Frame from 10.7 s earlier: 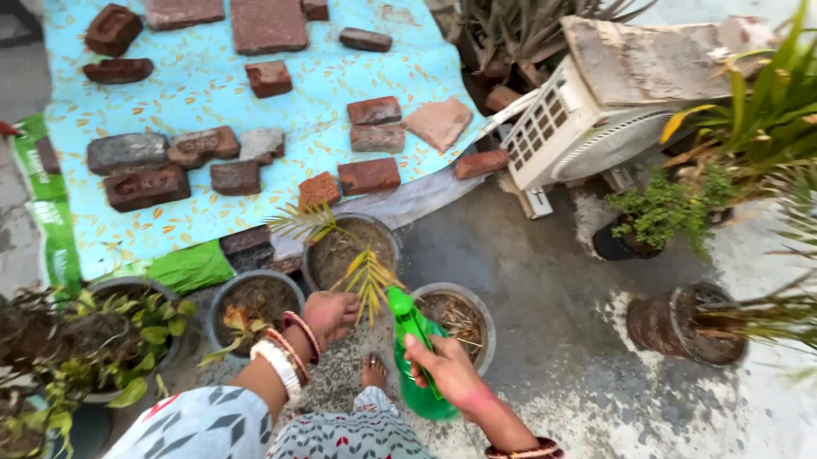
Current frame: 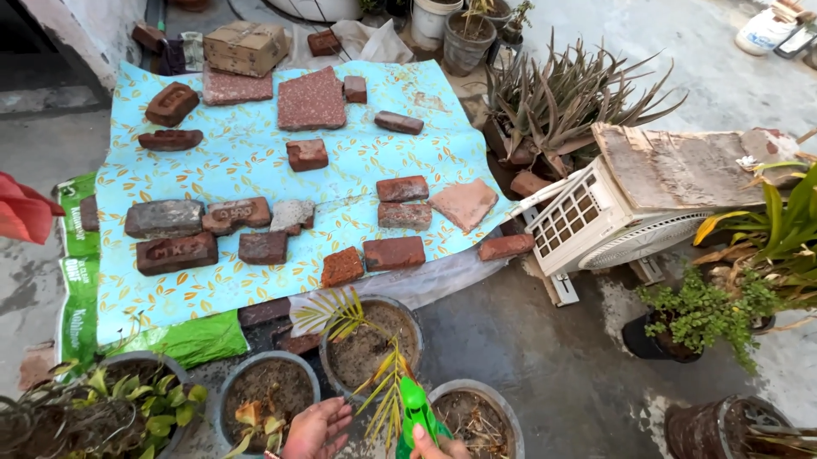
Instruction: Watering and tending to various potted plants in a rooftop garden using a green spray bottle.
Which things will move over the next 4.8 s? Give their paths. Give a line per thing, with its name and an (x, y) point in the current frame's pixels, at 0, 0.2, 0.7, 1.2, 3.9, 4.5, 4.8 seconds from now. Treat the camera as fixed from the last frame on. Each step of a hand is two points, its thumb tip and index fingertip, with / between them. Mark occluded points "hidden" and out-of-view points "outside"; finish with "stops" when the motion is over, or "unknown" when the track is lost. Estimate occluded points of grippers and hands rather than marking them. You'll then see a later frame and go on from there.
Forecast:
green spray bottle: hidden (420, 429) outside outside outside outside outside
left hand: (337, 400)/(342, 401) (340, 402)/(345, 403) (380, 436)/(369, 443) (379, 417)/(379, 420) unknown

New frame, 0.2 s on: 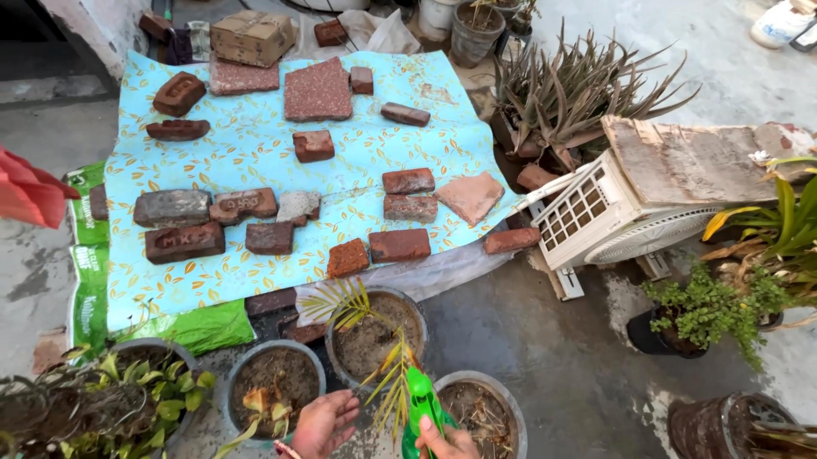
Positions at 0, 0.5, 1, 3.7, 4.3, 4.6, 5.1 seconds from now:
green spray bottle: (425, 419) outside outside outside outside outside outside
left hand: (345, 392)/(350, 393) (385, 425)/(373, 432) (384, 407)/(384, 410) unknown
right hand: (426, 419)/(422, 446) (423, 444)/outside outside outside outside outside outside

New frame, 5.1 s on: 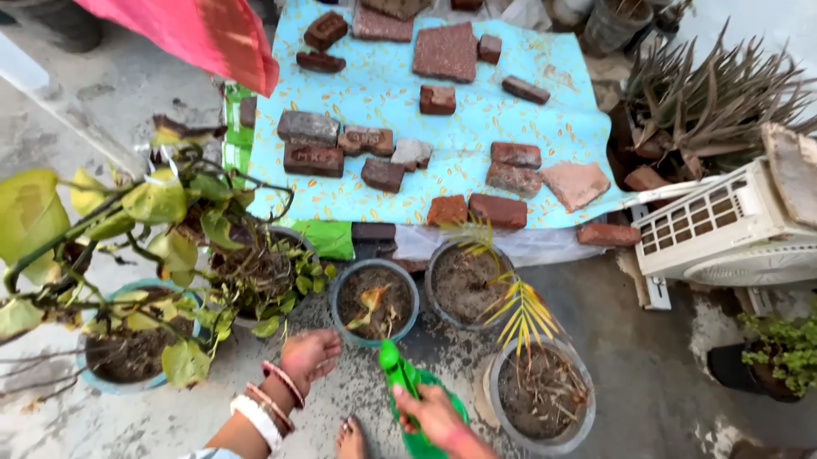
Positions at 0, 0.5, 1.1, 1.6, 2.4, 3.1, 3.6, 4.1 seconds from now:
green spray bottle: (416, 403) (425, 393) (407, 381) (410, 392) (422, 397) (424, 424) (417, 433) hidden
left hand: (332, 336)/(336, 336) (333, 336)/(337, 336) (335, 338)/(339, 338) (340, 324)/(336, 315) (329, 321)/(322, 305) (331, 343)/(326, 330) (336, 343)/(332, 328) (323, 293)/(328, 282)
right hand: (395, 393)/(400, 413) (408, 384)/(412, 404) (391, 375)/(396, 396) (388, 374)/(392, 396) (402, 382)/(406, 402) (406, 416)/(408, 433) (415, 441)/(411, 450) unknown

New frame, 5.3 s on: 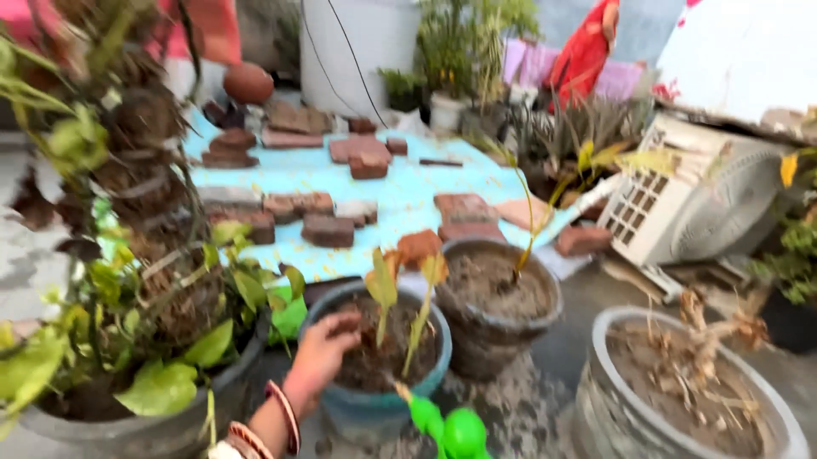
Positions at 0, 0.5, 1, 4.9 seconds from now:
green spray bottle: hidden hidden outside (490, 388)
left hand: (357, 337)/(359, 317) (383, 333)/(373, 298) (394, 342)/(381, 315) (389, 290)/(390, 280)

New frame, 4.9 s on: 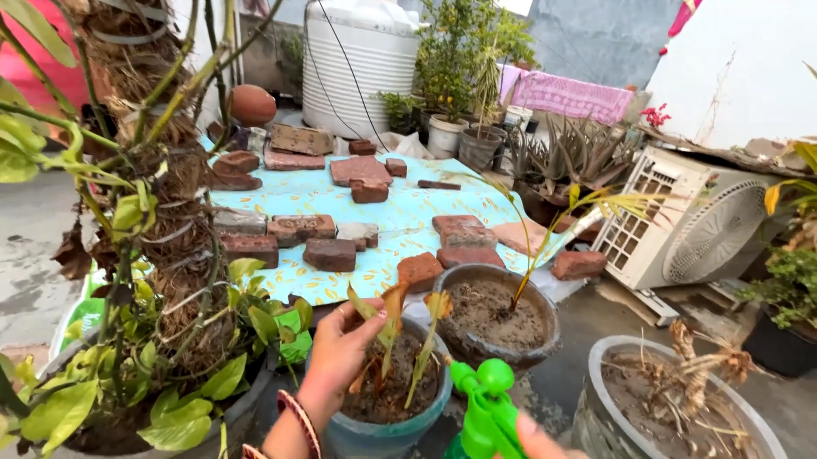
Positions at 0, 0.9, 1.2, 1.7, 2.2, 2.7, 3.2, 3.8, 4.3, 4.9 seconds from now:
green spray bottle: (485, 425) outside (480, 455) outside outside outside outside (496, 458) outside outside
left hand: (381, 318)/(381, 307) (392, 346)/(389, 338) (387, 342)/(388, 338) (378, 353)/(376, 349) (376, 342)/(377, 335) (384, 346)/(380, 338) (386, 347)/(382, 342) (389, 340)/(384, 333) (390, 338)/(388, 329) (385, 330)/(387, 324)
right hand: (532, 411)/(510, 426) (521, 429)/outside (507, 393)/(481, 436) (493, 403)/(477, 452) (527, 391)/(514, 436) (529, 403)/(519, 454) (528, 406)/(516, 453) (531, 391)/(511, 443) (513, 394)/(488, 448) (497, 391)/(472, 448)

